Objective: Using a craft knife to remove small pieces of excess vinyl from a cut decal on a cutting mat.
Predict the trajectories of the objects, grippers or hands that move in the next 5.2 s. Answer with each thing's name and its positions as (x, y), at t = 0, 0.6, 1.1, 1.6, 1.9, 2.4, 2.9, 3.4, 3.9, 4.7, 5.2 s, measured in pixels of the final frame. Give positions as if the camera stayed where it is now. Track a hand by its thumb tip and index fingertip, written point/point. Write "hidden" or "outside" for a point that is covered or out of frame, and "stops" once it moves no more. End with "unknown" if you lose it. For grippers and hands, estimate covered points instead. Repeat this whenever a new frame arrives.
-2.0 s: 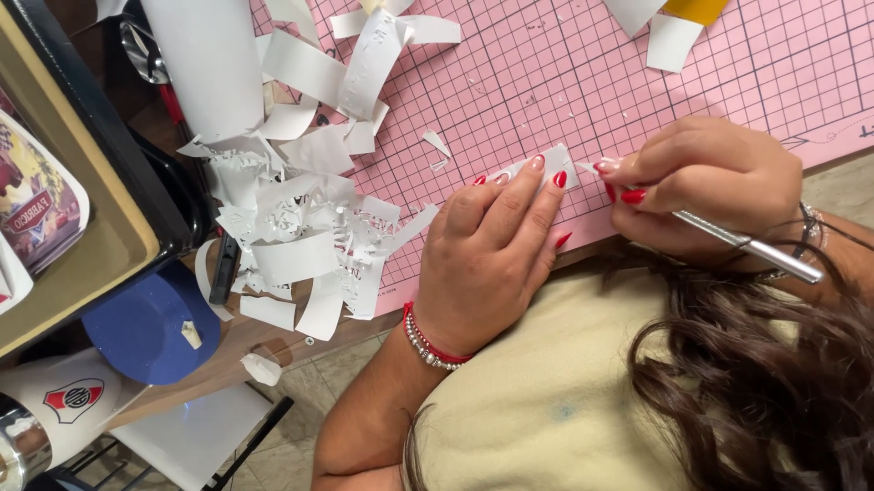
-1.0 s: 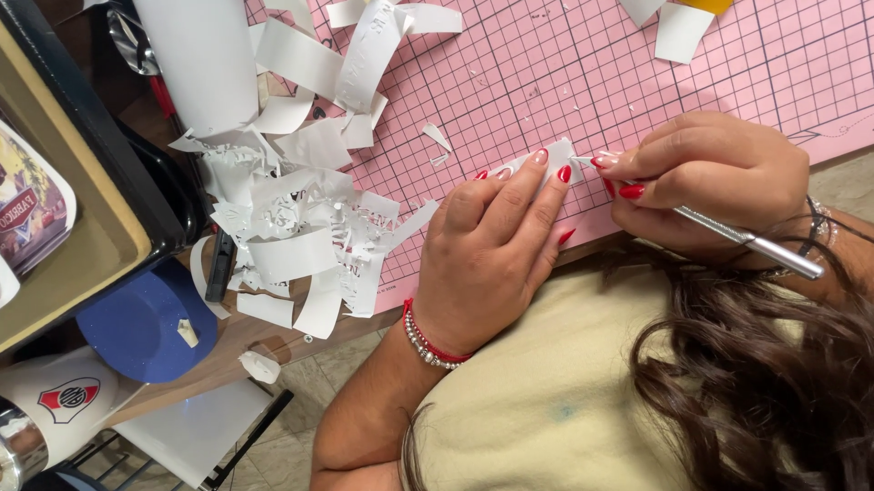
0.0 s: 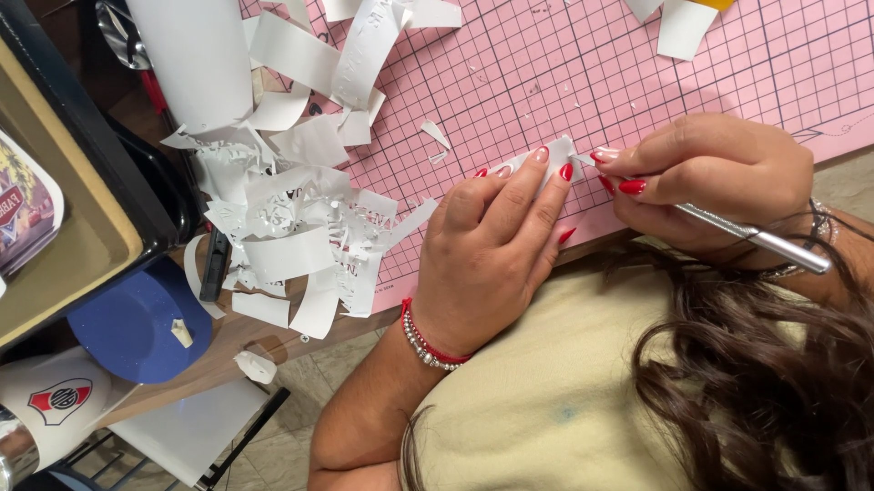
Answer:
silver craft knife: (701, 214) (698, 213) (691, 202) (688, 212) (690, 214) (704, 185) (701, 189) (701, 190) (695, 189) stops
white vinyl decal strip on backing: (542, 161) (541, 160) (537, 158) (546, 157) (569, 160) (566, 153) (565, 151) (560, 153) stops
left hand: (565, 221)/(567, 174) (564, 221)/(564, 172) (565, 221)/(564, 170) (536, 201)/(558, 149) (541, 189)/(565, 135) (539, 190)/(555, 153) (545, 182)/(550, 166) (540, 189)/(539, 174) (540, 185)/(533, 190) (557, 176)/(550, 138) (555, 182)/(539, 151)
right hand: (605, 196)/(643, 200) (600, 187)/(638, 198) (602, 167)/(632, 183) (608, 182)/(634, 208) (617, 191)/(634, 208) (603, 172)/(655, 183) stops

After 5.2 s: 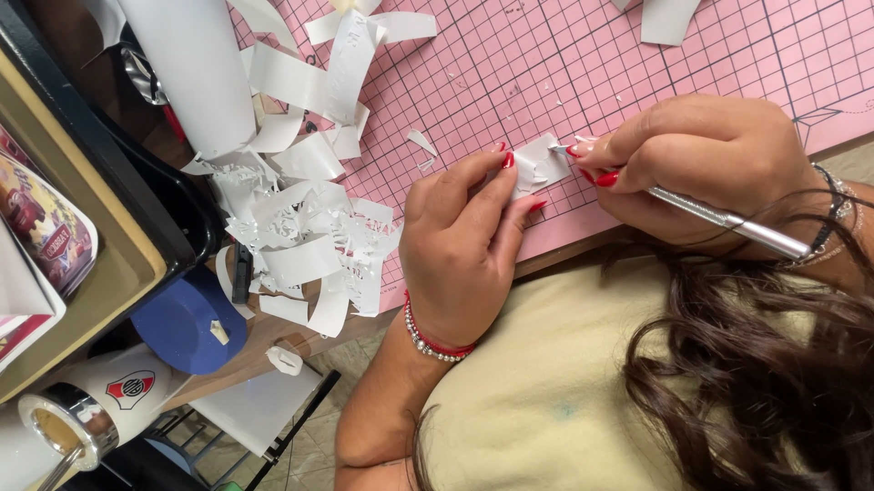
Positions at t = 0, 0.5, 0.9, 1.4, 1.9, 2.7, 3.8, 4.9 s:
silver craft knife: (680, 200) (679, 202) (678, 203) (679, 204) (681, 203) (682, 196) (652, 195) (656, 198)
white vinyl decal strip on backing: (534, 165) (534, 165) (533, 165) (534, 165) (534, 167) (531, 172) (511, 175) (519, 172)
left hand: (533, 194)/(514, 165) (535, 194)/(518, 163) (542, 182)/(517, 169) (527, 193)/(528, 176) (510, 209)/(511, 196) (514, 206)/(490, 220) (502, 208)/(479, 220) (508, 210)/(486, 209)
right hand: (589, 185)/(640, 192) (588, 189)/(635, 191) (590, 190)/(637, 192) (594, 189)/(637, 192) (591, 186)/(641, 191) (591, 178)/(644, 187) (561, 198)/(580, 189) (562, 187)/(580, 196)

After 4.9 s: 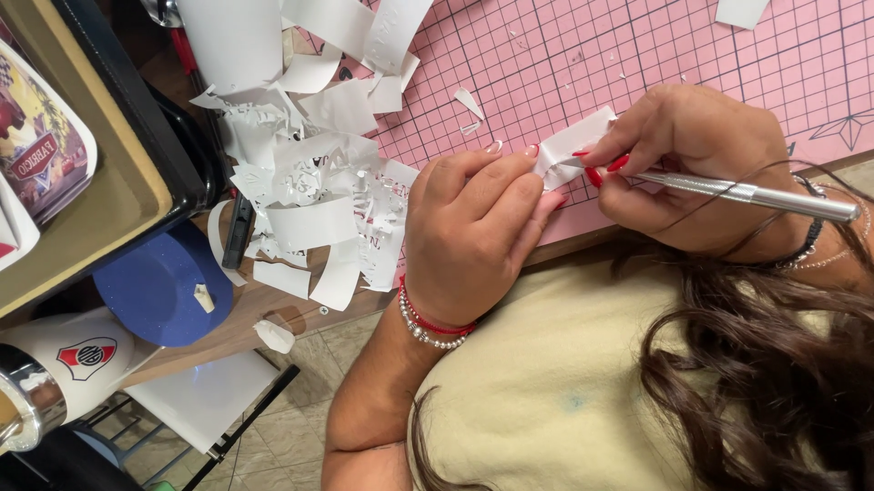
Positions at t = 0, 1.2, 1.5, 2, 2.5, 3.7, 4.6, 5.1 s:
thin piece of white excess vinyl: hidden hidden hidden hidden hidden (531, 183) (511, 193) (517, 199)
left hand: (560, 185)/(535, 183) (556, 191)/(534, 182) (555, 190)/(533, 186) (555, 192)/(539, 181) (553, 192)/(531, 189) (553, 195)/(513, 201) (499, 214)/(487, 229) (493, 209)/(474, 238)

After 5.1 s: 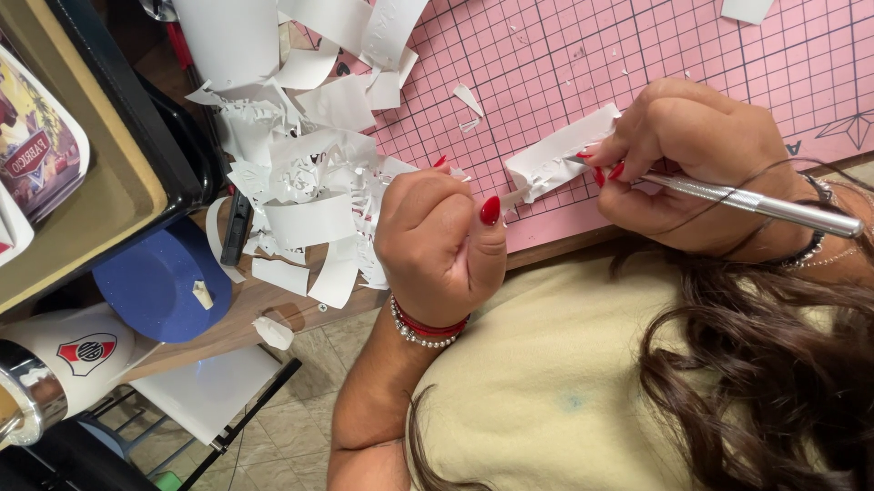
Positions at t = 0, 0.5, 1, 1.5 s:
silver craft knife: (713, 192) (717, 189) (743, 165) (736, 157)
thin piece of white excess vinyl: (516, 196) (482, 237) (401, 301) (312, 185)
left hand: (491, 206)/(472, 235) (447, 256)/(450, 260) (374, 282)/(346, 281) (298, 216)/(269, 176)
right hand: (598, 173)/(639, 183) (601, 168)/(641, 177) (640, 170)/(699, 155) (651, 168)/(695, 152)

